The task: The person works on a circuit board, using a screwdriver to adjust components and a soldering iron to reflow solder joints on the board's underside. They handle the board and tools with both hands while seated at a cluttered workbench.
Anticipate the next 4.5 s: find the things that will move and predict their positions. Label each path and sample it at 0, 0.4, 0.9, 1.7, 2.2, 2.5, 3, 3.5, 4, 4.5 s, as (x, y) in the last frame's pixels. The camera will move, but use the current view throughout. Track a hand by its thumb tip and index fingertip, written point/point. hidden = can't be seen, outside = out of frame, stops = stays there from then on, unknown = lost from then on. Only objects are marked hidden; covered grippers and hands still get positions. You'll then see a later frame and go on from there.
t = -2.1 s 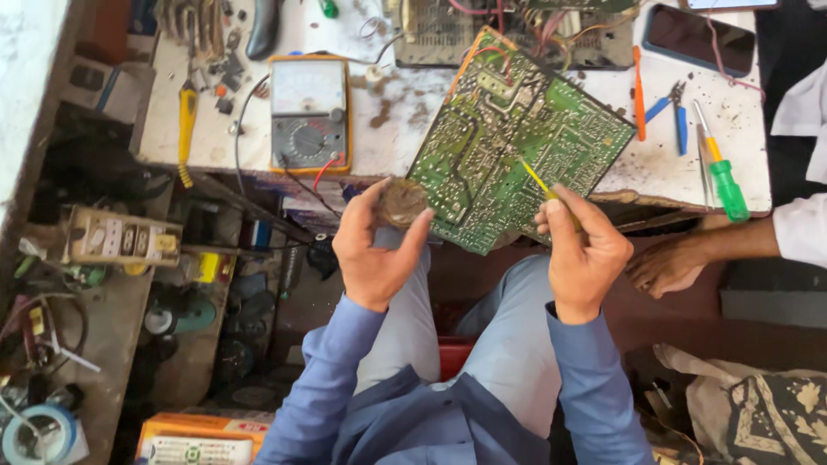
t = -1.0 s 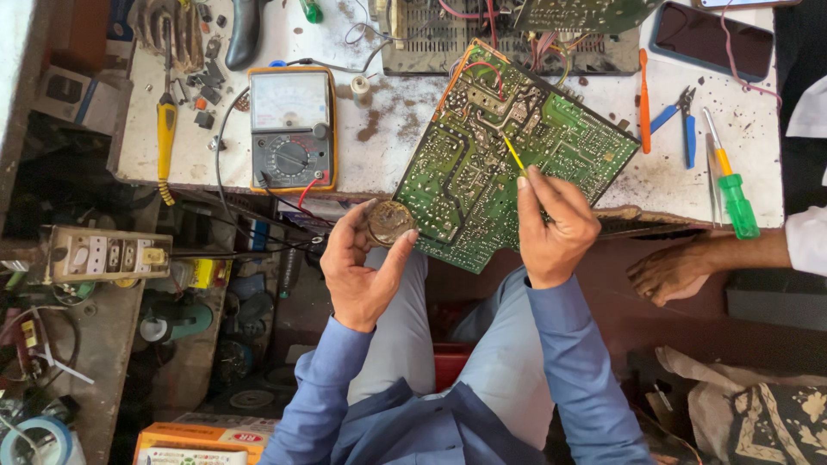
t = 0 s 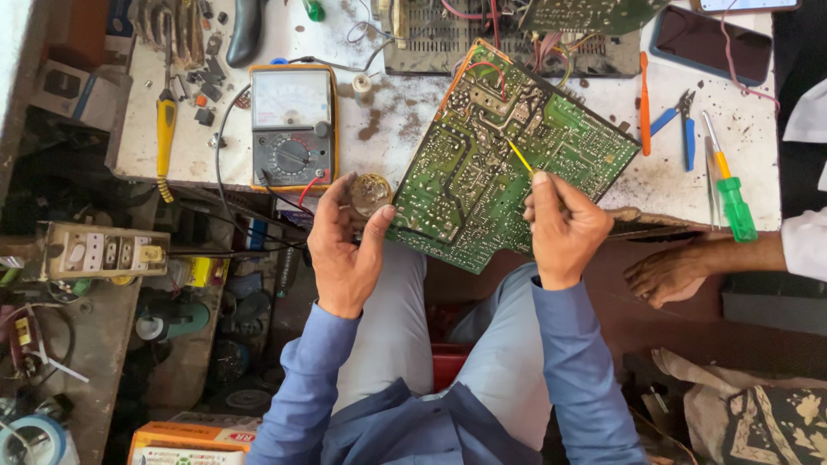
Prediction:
round flux tin: (370, 194) (373, 171) (374, 149) (380, 143) (377, 145) stops
small yellow screwdriver: (523, 160) (511, 162) (514, 160) (521, 161) (508, 170) (513, 168) (654, 139) (624, 112) stops
yellow soldering iron: (167, 106) (167, 106) (167, 106) (167, 106) (167, 106) (167, 106) (167, 106) (158, 112) (178, 195) (533, 384)
left hand: (388, 210)/(351, 174) (387, 185)/(353, 149) (386, 168)/(354, 131) (391, 160)/(361, 121) (388, 166)/(361, 128) (385, 168)/(358, 127) (267, 188)/(237, 174) (173, 178)/(146, 171) (208, 264)/(183, 268) (364, 317)/(333, 304)
right hand: (541, 178)/(538, 171) (519, 182)/(519, 172) (528, 177)/(527, 167) (537, 181)/(535, 172) (504, 193)/(514, 188) (511, 192)/(521, 186) (650, 164)/(649, 162) (671, 124)/(671, 118) (424, 276)/(425, 264) (476, 386)/(500, 371)

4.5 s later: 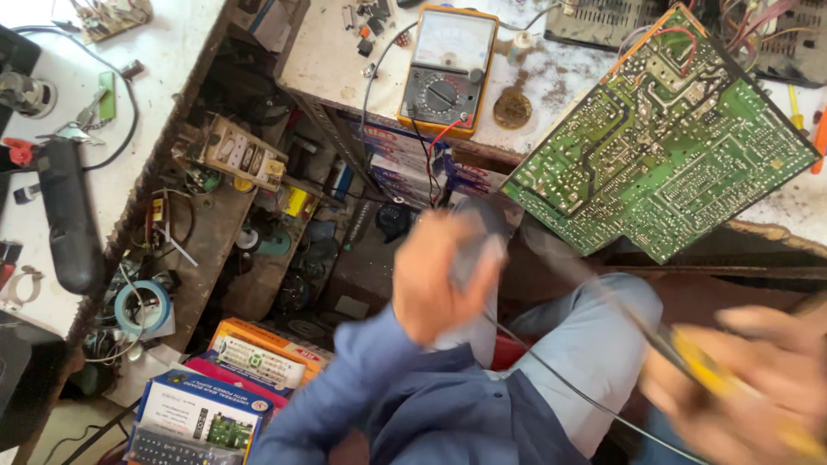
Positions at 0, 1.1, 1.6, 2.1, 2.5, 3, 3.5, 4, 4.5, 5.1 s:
yellow soldering iron: (685, 351) (782, 423) outside outside outside outside outside outside outside outside
orange and grey analog multimeter: (447, 71) (408, 85) (443, 69) (426, 76) stops
left hand: (502, 250)/(479, 229) (425, 136)/(365, 78) (476, 132)/(432, 69) (573, 261)/(572, 242) (615, 228)/(628, 221) (615, 219)/(637, 223) (607, 218)/(632, 219) (612, 214)/(636, 211) stops
right hand: (606, 344)/(641, 334) (813, 432)/(764, 395) outside outside outside outside outside outside outside outside

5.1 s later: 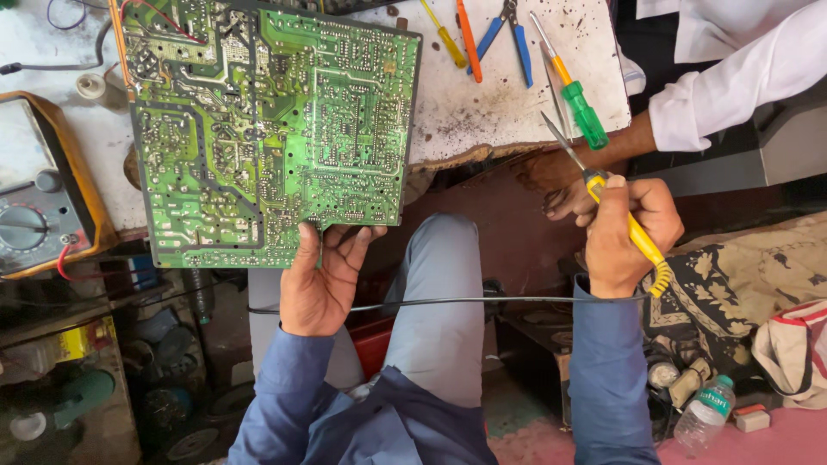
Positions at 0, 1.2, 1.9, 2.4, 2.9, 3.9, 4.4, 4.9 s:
yellow soldering iron: (597, 186) (577, 177) (567, 188) (466, 193) (385, 174) (367, 199) (372, 174) (370, 180)
large green circuit board: (269, 132) (268, 133) (261, 138) (238, 137) (230, 147) (222, 144) stops
left hand: (301, 226)/(336, 199) (298, 229)/(332, 199) (291, 229)/(324, 199) (291, 235)/(325, 211) (283, 239)/(318, 217) (257, 244)/(268, 215) (224, 254)/(245, 231) (230, 254)/(245, 235)
right hand: (615, 176)/(609, 198) (594, 167)/(588, 188) (592, 188)/(578, 185) (489, 188)/(479, 196) (402, 168)/(402, 173) (379, 200)/(383, 196) (388, 164)/(388, 173) (387, 169)/(384, 175)

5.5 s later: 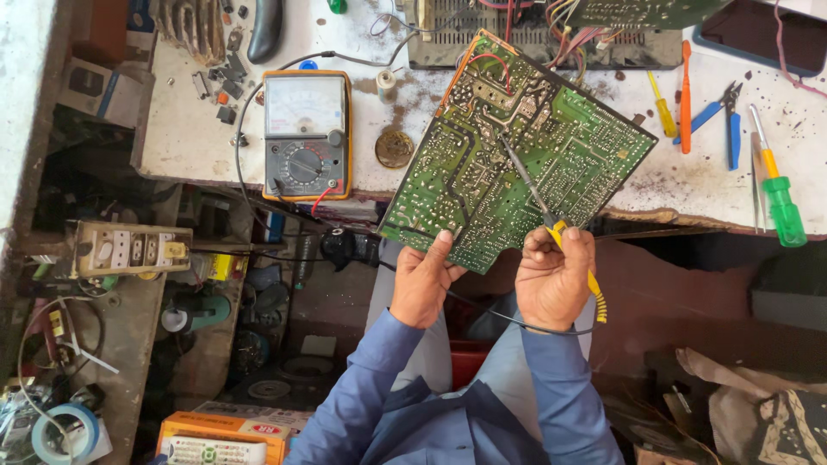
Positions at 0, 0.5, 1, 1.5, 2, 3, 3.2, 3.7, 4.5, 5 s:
yellow soldering iron: (557, 230) (554, 230) (553, 228) (554, 228) (553, 229) (583, 209) (570, 212) (565, 214) (558, 218) (564, 212)
right hand: (576, 233)/(567, 237) (574, 231)/(561, 235) (574, 233)/(560, 233) (573, 231)/(560, 233) (570, 233)/(562, 236) (594, 214)/(594, 205) (577, 219)/(584, 210) (566, 220)/(578, 213) (554, 222)/(570, 218) (562, 219)/(578, 213)

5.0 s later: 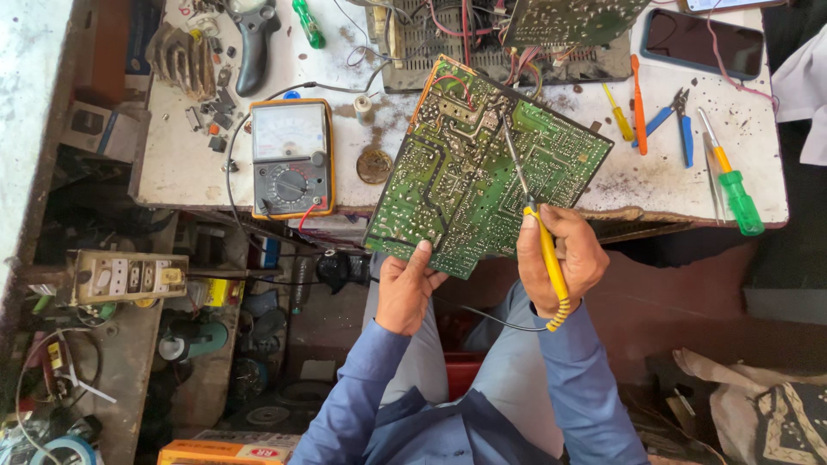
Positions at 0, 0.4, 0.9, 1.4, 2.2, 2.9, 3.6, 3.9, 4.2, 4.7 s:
yellow soldering iron: (532, 213) (528, 215) (539, 209) (567, 200) (571, 203) (563, 200) (567, 197) (566, 196) (571, 206) (606, 228)
right hand: (531, 220)/(545, 213) (524, 217)/(539, 215) (544, 214)/(552, 209) (583, 201)/(579, 209) (594, 199)/(574, 208) (581, 198)/(577, 206) (584, 197)/(578, 204) (587, 195)/(572, 200) (592, 201)/(575, 214) (625, 224)/(611, 229)

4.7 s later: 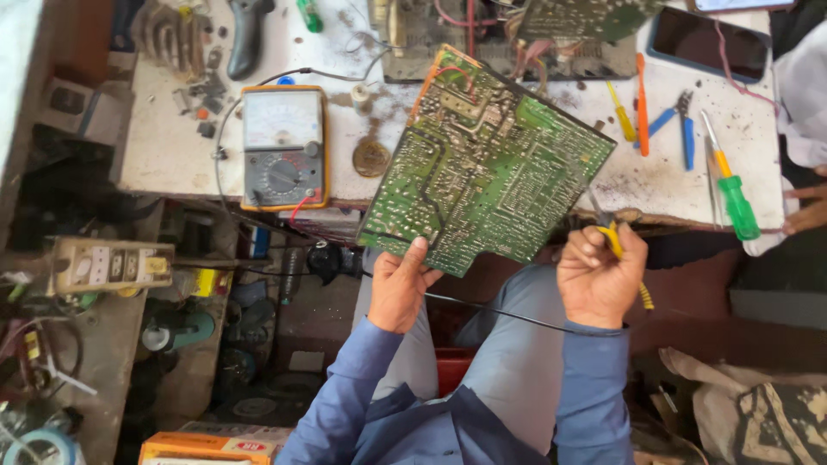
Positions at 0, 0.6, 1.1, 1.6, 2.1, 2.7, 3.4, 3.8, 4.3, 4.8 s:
yellow soldering iron: (609, 230) (665, 276) (557, 298) (349, 193) (436, 218) (596, 229) (517, 206) (512, 205) stops
large green circuit board: (478, 163) (496, 171) (466, 161) (466, 151) (457, 161) (473, 166) (480, 163) stops
left hand: (417, 242)/(431, 236) (420, 240)/(439, 232) (407, 238)/(414, 250) (416, 247)/(429, 244) (413, 248)/(428, 240) (315, 266)/(323, 262) (407, 264)/(395, 245) (411, 256)/(408, 241) stops
right hand: (628, 226)/(614, 231) (688, 283)/(671, 279) (575, 286)/(565, 277) (342, 188)/(359, 190) (448, 215)/(450, 218) (613, 234)/(608, 243) (521, 211)/(531, 199) (518, 210)/(527, 202) (518, 213)/(528, 207) (513, 215)/(524, 206)

